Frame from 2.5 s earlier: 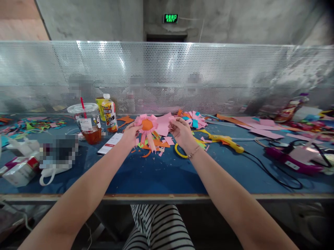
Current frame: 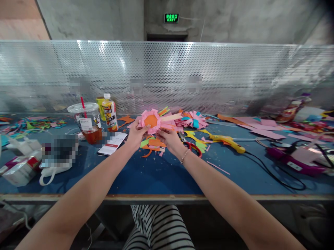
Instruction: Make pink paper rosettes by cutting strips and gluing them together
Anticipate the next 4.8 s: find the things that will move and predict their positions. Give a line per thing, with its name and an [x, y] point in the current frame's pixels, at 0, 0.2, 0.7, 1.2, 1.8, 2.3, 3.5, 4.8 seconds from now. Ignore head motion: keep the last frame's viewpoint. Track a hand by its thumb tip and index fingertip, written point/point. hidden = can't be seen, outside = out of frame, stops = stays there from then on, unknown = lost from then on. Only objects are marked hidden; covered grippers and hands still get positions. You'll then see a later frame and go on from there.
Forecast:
pink paper rosette with orange center: [151, 122] [151, 122] [151, 122] [151, 122] [152, 122] [151, 122] [149, 130] [151, 129]
right hand: [157, 131]/[159, 131] [157, 131]/[160, 129] [158, 131]/[160, 129] [157, 131]/[158, 129] [157, 131]/[159, 129] [158, 130]/[161, 129] [161, 137]/[155, 133] [160, 137]/[155, 134]

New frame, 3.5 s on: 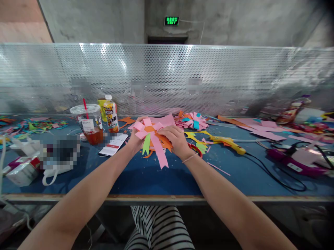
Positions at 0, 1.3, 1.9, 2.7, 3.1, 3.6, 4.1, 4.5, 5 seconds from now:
pink paper rosette with orange center: [150, 131] [152, 130] [156, 124] [153, 125] [152, 125] [158, 143] [153, 157] stops
small pink paper strip: hidden hidden hidden hidden hidden [176, 122] [159, 134] stops
left hand: [151, 126]/[150, 123] [153, 129]/[150, 128] [153, 128]/[149, 126] [151, 128]/[147, 127] [150, 128]/[146, 127] [155, 139]/[154, 135] [156, 137]/[155, 135] [156, 135]/[156, 136] [152, 134]/[153, 137]
right hand: [162, 138]/[156, 134] [161, 138]/[156, 135] [162, 130]/[166, 125] [161, 130]/[164, 128] [161, 132]/[166, 129] [181, 125]/[180, 121] [165, 134]/[161, 131] [162, 136]/[159, 134] [162, 135]/[157, 133]

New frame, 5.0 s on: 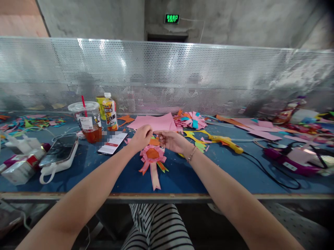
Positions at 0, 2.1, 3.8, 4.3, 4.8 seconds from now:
large pink paper sheet: [154, 122] [154, 126] [139, 108] [143, 107] [142, 106]
scissors with yellow and red handles: [182, 154] [182, 154] [186, 147] [192, 141] [196, 121]
left hand: [152, 132]/[153, 135] [144, 129]/[141, 123] [141, 125]/[140, 121] [143, 125]/[142, 125] [144, 124]/[142, 124]

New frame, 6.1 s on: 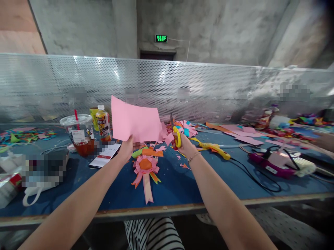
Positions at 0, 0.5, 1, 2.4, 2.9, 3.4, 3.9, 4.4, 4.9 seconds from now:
large pink paper sheet: [136, 122] [133, 120] [137, 119] [150, 121] [148, 120] [149, 122] [141, 117] stops
scissors with yellow and red handles: [175, 132] [176, 140] hidden [184, 132] [182, 132] [186, 133] [178, 134] stops
left hand: [134, 135]/[134, 135] [132, 133]/[131, 134] [134, 134]/[133, 134] [141, 137]/[142, 144] [140, 136]/[141, 143] [139, 136]/[140, 141] [136, 133]/[137, 136] stops

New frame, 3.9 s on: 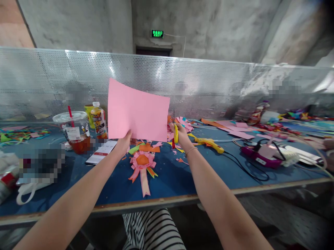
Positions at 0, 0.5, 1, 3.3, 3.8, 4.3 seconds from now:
large pink paper sheet: [138, 113] [138, 114] [137, 113] [152, 130] [162, 122] [150, 114]
left hand: [133, 129]/[134, 132] [132, 130]/[133, 132] [132, 130]/[133, 131] [147, 135]/[154, 134] [140, 131]/[147, 130] [130, 126]/[136, 123]

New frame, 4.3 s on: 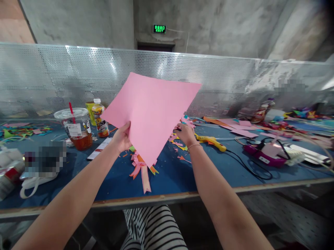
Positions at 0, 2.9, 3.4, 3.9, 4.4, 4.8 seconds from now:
large pink paper sheet: [151, 111] hidden [154, 128] [144, 123] [138, 117] [147, 114]
scissors with yellow and red handles: hidden hidden hidden hidden [173, 123] [184, 121]

